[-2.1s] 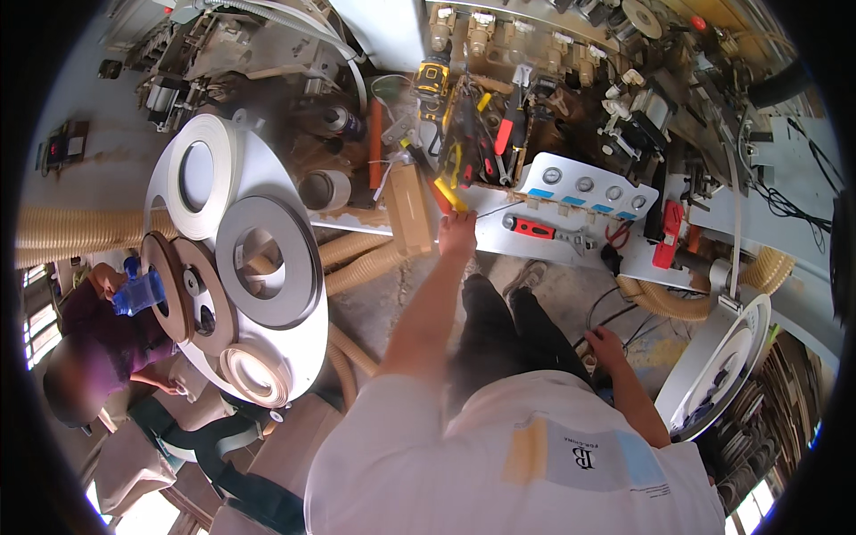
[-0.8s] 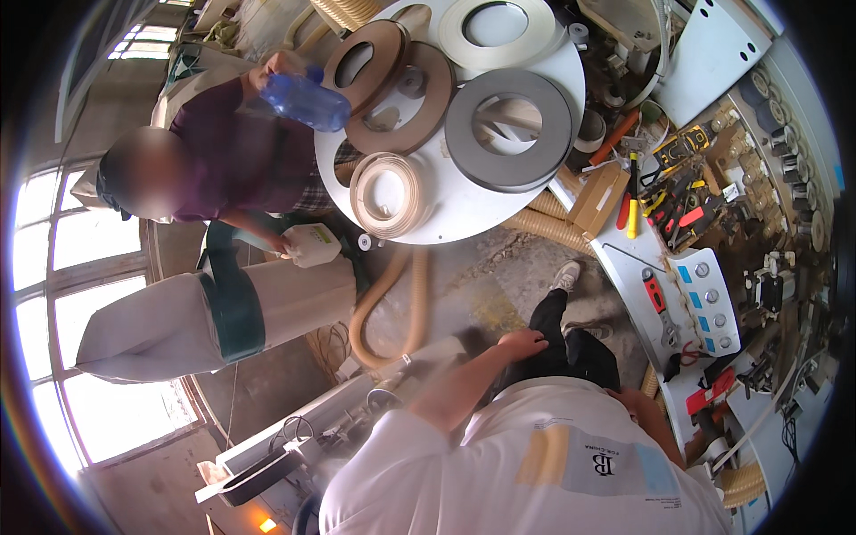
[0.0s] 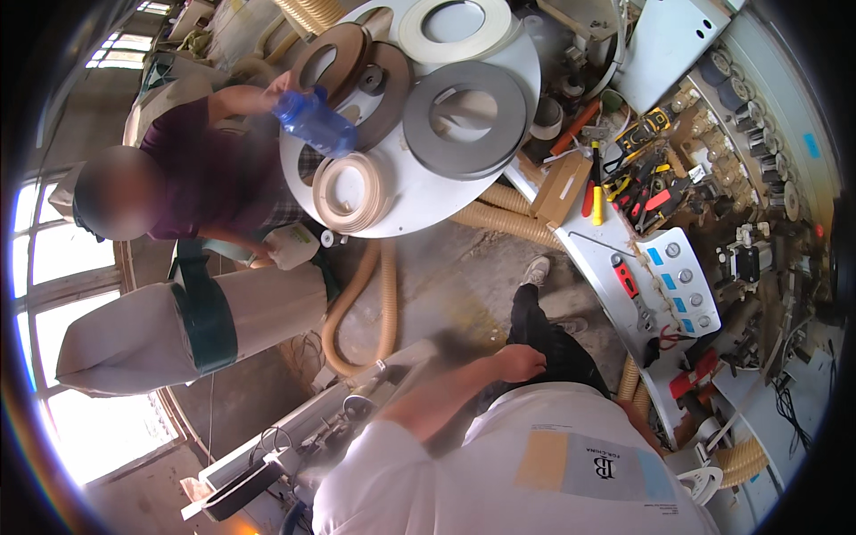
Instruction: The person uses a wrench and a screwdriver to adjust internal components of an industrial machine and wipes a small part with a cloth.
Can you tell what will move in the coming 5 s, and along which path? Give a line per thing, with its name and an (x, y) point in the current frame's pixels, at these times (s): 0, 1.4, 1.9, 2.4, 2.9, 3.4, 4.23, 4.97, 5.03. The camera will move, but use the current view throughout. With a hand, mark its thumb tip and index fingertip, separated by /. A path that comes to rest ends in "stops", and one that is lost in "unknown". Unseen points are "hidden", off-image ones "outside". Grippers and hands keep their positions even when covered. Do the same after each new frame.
small metal part wrapped in black cloth: (651, 352) (651, 352) (651, 352) (647, 356) (638, 317) (662, 306) (701, 334) (636, 285) (634, 284)
left hand: (542, 369)/(537, 368) (525, 348)/(520, 344) (515, 329)/(510, 323) (518, 332)/(515, 327) (524, 321)/(522, 316) (552, 314)/(551, 309) (638, 317)/(640, 315) (590, 301)/(597, 299) (589, 297)/(595, 296)
right hand: (606, 403)/(604, 406) (629, 358)/(624, 356) (631, 351)/(628, 353) (634, 366)/(632, 363) (628, 320)/(627, 315) (638, 314)/(636, 305) (646, 332)/(647, 318) (624, 286)/(618, 270) (625, 284)/(618, 269)

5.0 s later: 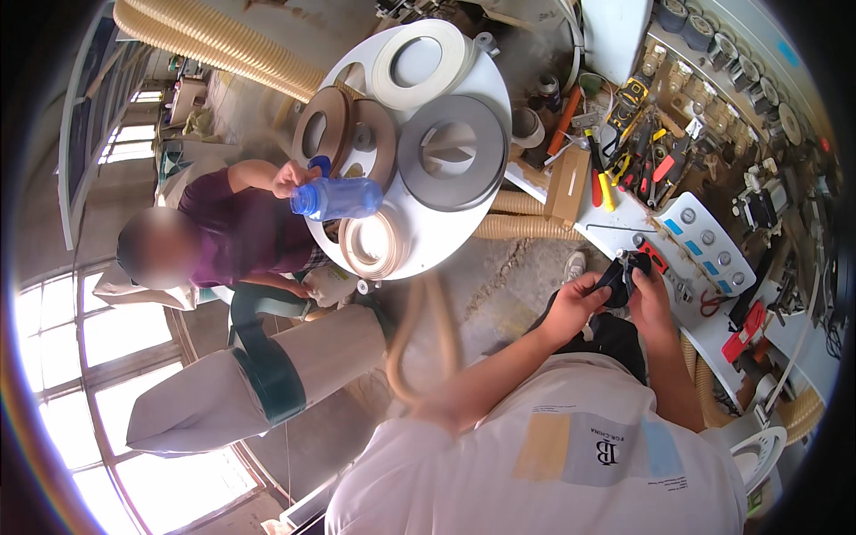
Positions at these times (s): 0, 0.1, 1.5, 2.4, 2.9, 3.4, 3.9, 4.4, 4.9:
small metal part wrapped in black cloth: (623, 276) (621, 274) (695, 312) (701, 369) (703, 364) (698, 365) (707, 382) (711, 392) (724, 380)
left hand: (608, 292)/(614, 288) (606, 288)/(612, 285) (671, 316)/(682, 298) (689, 355)/(691, 356) (688, 355)/(694, 339) (673, 367)/(692, 341) (689, 384)/(705, 355) (708, 379)/(712, 368) (720, 368)/(718, 362)
right hand: (638, 269)/(630, 254) (638, 267)/(630, 253) (690, 323)/(696, 309) (690, 376)/(695, 367) (692, 372)/(677, 372) (684, 380)/(676, 379) (692, 398)/(691, 387) (707, 399)/(706, 386) (712, 386)/(719, 373)

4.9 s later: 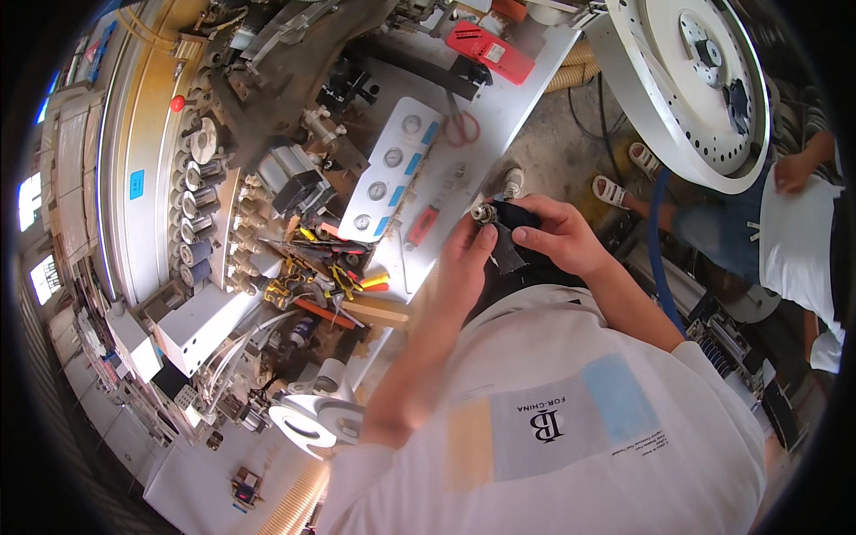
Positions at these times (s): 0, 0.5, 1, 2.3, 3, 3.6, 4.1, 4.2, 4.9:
small metal part wrapped in black cloth: (503, 227) (490, 238) (495, 238) (487, 223) (465, 259) (456, 247) (432, 242) (442, 238) (478, 268)
left hand: (491, 225)/(494, 202) (474, 249)/(480, 228) (482, 245)/(489, 241) (479, 240)/(473, 200) (457, 261)/(469, 221) (453, 252)/(468, 225) (403, 216)/(442, 204) (400, 219)/(448, 204) (465, 257)/(492, 232)
right hand: (520, 226)/(506, 209) (534, 216)/(506, 213) (503, 239)/(499, 223) (510, 223)/(501, 194) (466, 261)/(466, 248) (463, 240)/(470, 234) (472, 267)/(475, 264) (487, 244)/(490, 247) (503, 260)/(502, 246)

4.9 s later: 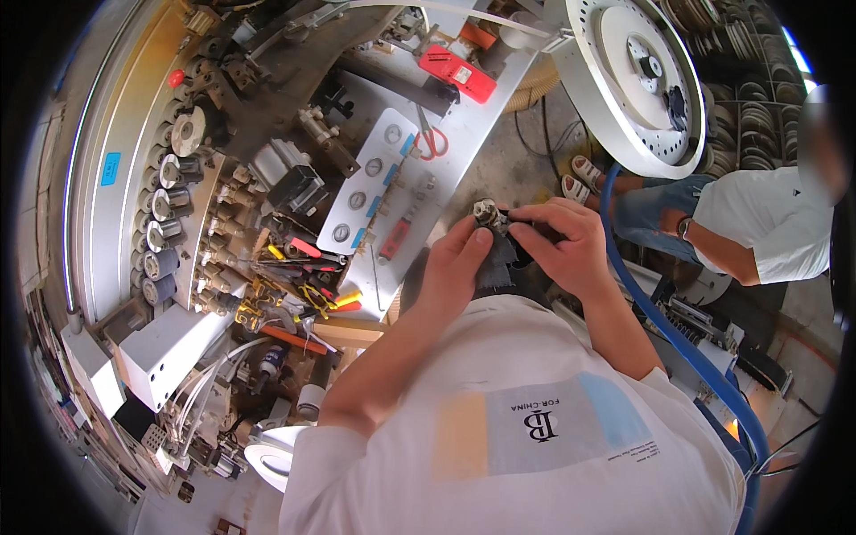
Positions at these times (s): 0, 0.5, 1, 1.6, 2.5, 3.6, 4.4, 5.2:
small metal part wrapped in black cloth: (495, 241) (534, 245) (574, 235) (587, 234) (549, 262) (502, 260) (449, 225) (447, 137)
left hand: (484, 230)/(501, 210) (528, 236)/(534, 226) (570, 228)/(568, 224) (581, 246)/(579, 216) (541, 252)/(546, 242) (503, 266)/(504, 244) (434, 216)/(433, 205) (430, 106)/(448, 117)
right hand: (519, 229)/(518, 216) (550, 238)/(557, 231) (589, 239)/(592, 231) (599, 240)/(598, 219) (565, 256)/(565, 247) (523, 265)/(519, 252) (518, 310)/(522, 306) (556, 246)/(561, 237)

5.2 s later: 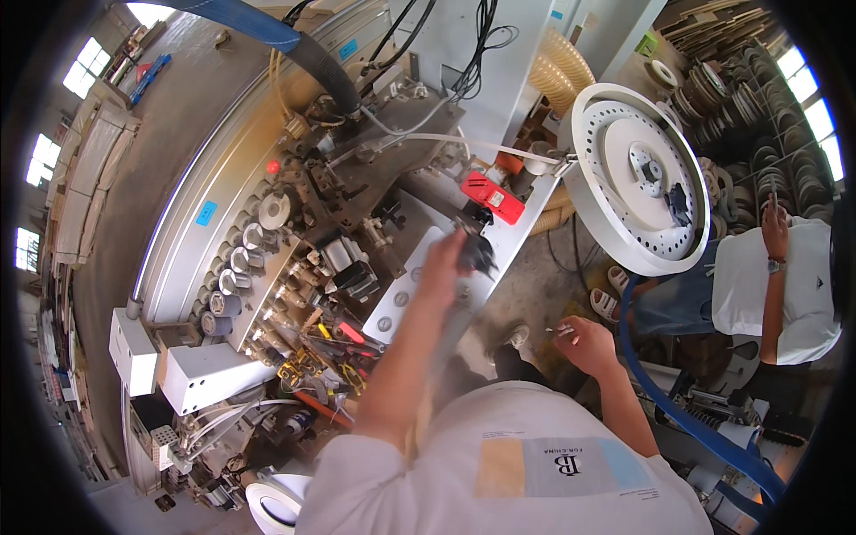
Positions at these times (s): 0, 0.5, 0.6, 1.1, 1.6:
small metal part wrapped in black cloth: (475, 251) (522, 325) (523, 331) (527, 348) (519, 347)
left hand: (462, 227)/(476, 236) (499, 310)/(517, 289) (497, 316)/(517, 293) (517, 345)/(532, 314) (521, 352)/(526, 327)
right hand: (560, 341)/(566, 333) (551, 302)/(552, 303) (554, 301)/(551, 301) (547, 339)/(544, 328) (542, 347)/(543, 328)

